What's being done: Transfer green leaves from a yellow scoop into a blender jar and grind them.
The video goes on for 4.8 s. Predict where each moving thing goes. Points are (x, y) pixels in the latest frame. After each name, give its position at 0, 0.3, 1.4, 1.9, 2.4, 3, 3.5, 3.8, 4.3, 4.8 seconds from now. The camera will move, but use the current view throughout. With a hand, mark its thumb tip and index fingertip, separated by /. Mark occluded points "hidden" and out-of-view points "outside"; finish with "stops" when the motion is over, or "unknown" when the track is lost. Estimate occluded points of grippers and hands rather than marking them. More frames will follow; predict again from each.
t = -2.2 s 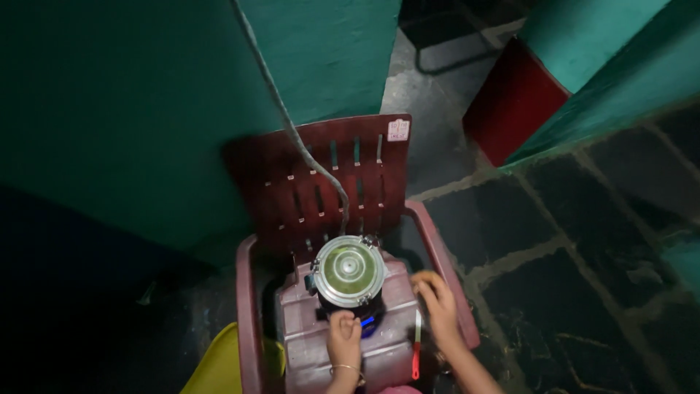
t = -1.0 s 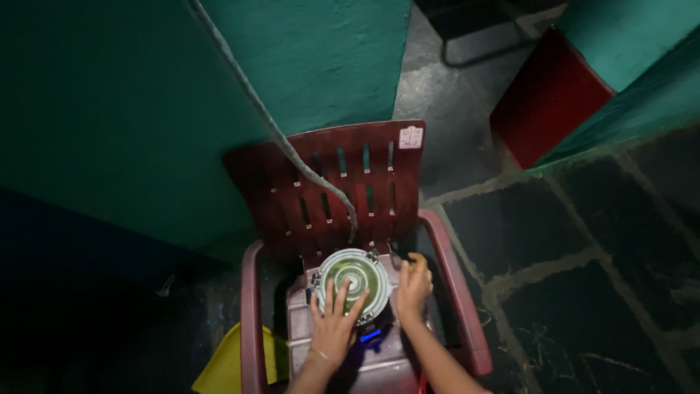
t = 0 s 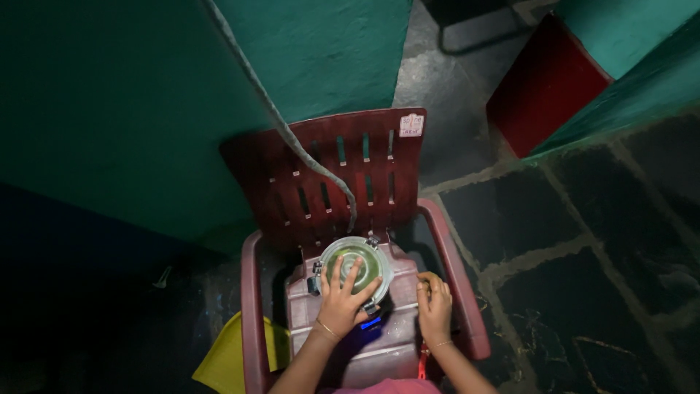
clear round blender jar lid: (354, 270) (351, 266) (288, 270) (292, 277) (291, 278) (286, 280) (288, 284) (285, 285) (278, 293) (272, 291)
left hand: (373, 315)/(381, 282) (376, 298)/(375, 271) (248, 287)/(258, 268) (250, 294)/(269, 273) (248, 295)/(267, 276) (242, 300)/(261, 280) (244, 299)/(264, 279) (240, 304)/(260, 285) (235, 309)/(253, 290) (229, 311)/(247, 292)
right hand: (422, 284)/(420, 276) (421, 284)/(419, 277) (382, 281)/(382, 270) (364, 300)/(359, 296) (372, 266)/(370, 248) (367, 267)/(350, 261) (375, 290)/(368, 292) (372, 285)/(359, 283) (362, 258)/(349, 254) (360, 267)/(344, 265)

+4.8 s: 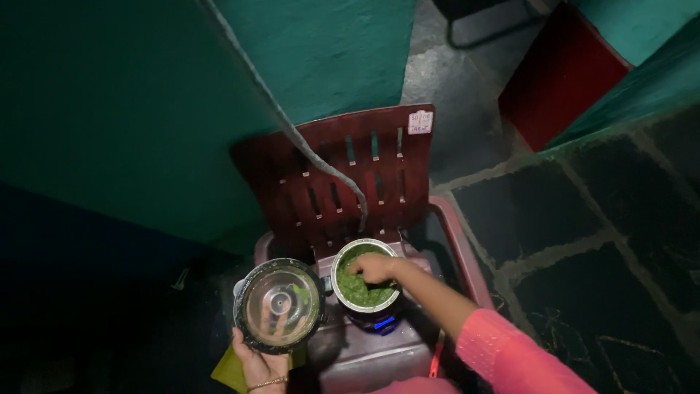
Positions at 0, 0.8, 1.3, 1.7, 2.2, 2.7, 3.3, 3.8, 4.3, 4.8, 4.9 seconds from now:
clear round blender jar lid: (279, 304) (285, 305) (287, 305) (284, 308) (284, 306) (286, 305) (287, 306) (291, 302) stops
left hand: (235, 327)/(253, 307) (240, 327)/(259, 305) (242, 326)/(260, 304) (239, 330)/(257, 306) (241, 327)/(259, 305) (241, 328)/(260, 305) (243, 329)/(259, 307) (247, 323)/(262, 300) stops
right hand: (367, 276)/(350, 273) (377, 284)/(373, 284) (374, 270)/(374, 265) (362, 249)/(372, 252) (358, 274)/(359, 272) (386, 288)/(386, 288) (382, 278)/(374, 269) (372, 279)/(382, 272) (370, 265)/(360, 263) (346, 269)/(348, 254) (346, 276)/(343, 263)

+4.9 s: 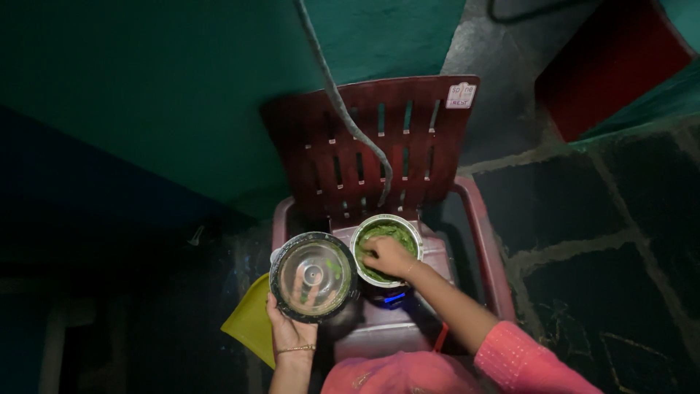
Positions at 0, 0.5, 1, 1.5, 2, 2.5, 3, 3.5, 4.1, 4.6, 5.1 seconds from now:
right hand: (364, 254)/(362, 241) (397, 271)/(391, 268) (374, 271)/(376, 271) (400, 265)/(389, 263) (397, 258)/(394, 258) (388, 258)/(382, 254) (369, 261)/(372, 242) (388, 266)/(385, 252) (385, 271)/(381, 271) (385, 259)/(378, 247) (379, 244)/(384, 247)

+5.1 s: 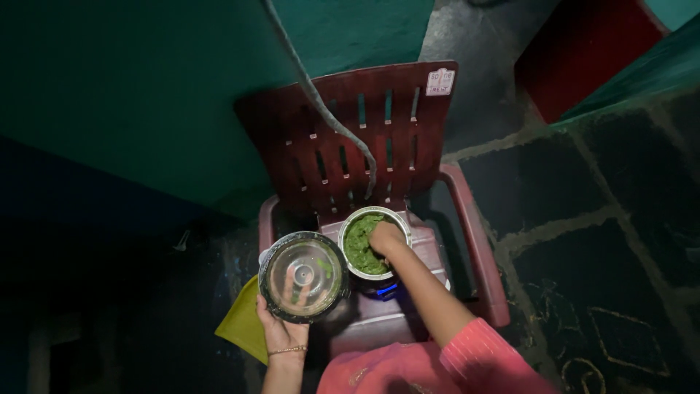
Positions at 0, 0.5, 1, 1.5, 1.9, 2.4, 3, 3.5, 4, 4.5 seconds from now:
clear round blender jar lid: (303, 276) (303, 273) (304, 272) (304, 266) (306, 264) (304, 261) (344, 220) (372, 237) stops
left hand: (259, 293)/(275, 271) (258, 291)/(275, 269) (257, 290)/(275, 268) (258, 284)/(277, 263) (259, 278)/(279, 256) (257, 272)/(277, 253) (343, 236)/(333, 215) (391, 280)/(400, 248) (390, 287)/(403, 257) (378, 289)/(401, 262)
right hand: (374, 237)/(378, 240) (363, 235)/(373, 236) (367, 245)/(359, 244) (381, 259)/(369, 253) (385, 265)/(384, 262) (378, 257)/(375, 249) (421, 253)/(415, 243) (464, 256)/(459, 247) (467, 257)/(462, 248) (473, 266)/(469, 256)

